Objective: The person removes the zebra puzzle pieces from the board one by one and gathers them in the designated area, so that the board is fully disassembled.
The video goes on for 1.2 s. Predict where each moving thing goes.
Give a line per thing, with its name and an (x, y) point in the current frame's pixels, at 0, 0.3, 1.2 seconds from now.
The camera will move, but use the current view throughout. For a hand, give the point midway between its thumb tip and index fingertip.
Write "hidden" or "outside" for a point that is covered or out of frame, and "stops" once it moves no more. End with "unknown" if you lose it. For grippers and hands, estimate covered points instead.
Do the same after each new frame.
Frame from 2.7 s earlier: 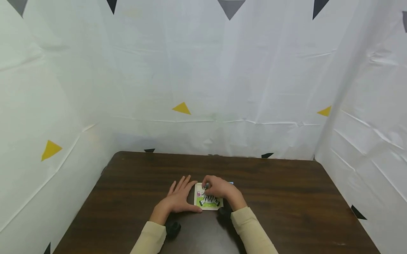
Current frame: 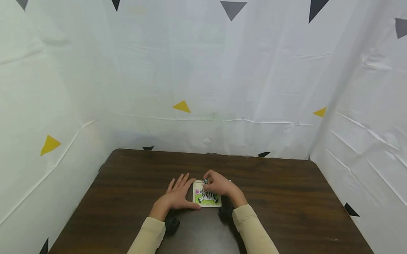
blue edge puzzle piece with dark green patch: (206, 181) (207, 180) (216, 175)
right hand: (205, 180) (206, 179) (214, 173)

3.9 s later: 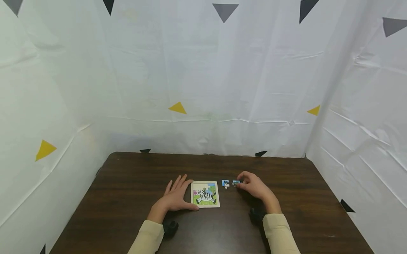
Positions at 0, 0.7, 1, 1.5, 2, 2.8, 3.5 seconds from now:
blue and green corner puzzle piece: (212, 186) (213, 187) (213, 187) (213, 186) (213, 185) (212, 184) (217, 179)
right hand: (237, 180) (211, 187) (211, 188) (211, 187) (210, 187) (210, 185) (213, 180)

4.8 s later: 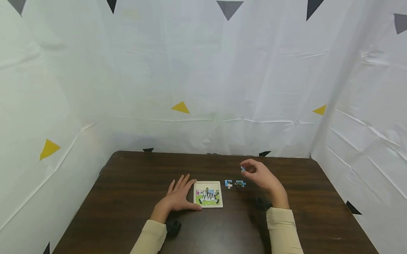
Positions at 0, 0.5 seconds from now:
blue and green corner puzzle piece: (244, 170) (253, 177)
right hand: (240, 167) (249, 176)

